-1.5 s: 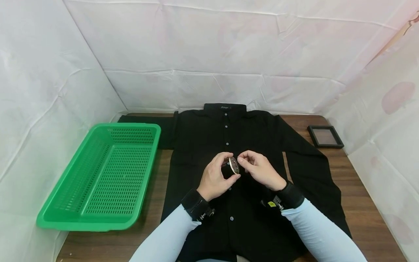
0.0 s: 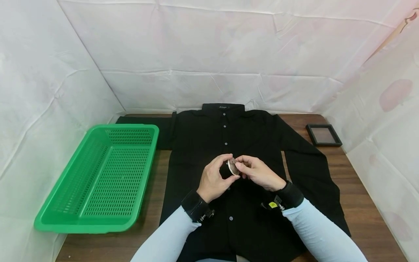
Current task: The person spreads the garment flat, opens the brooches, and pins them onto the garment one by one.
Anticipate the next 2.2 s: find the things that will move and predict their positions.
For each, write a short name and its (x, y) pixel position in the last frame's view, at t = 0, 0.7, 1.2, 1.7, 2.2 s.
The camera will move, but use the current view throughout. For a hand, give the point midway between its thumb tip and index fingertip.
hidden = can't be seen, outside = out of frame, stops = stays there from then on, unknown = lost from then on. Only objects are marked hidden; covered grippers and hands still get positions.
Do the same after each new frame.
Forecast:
left hand: (236, 167) (237, 168) (239, 170) (239, 177) unknown
right hand: (234, 165) (239, 157) (239, 160) (242, 162) unknown

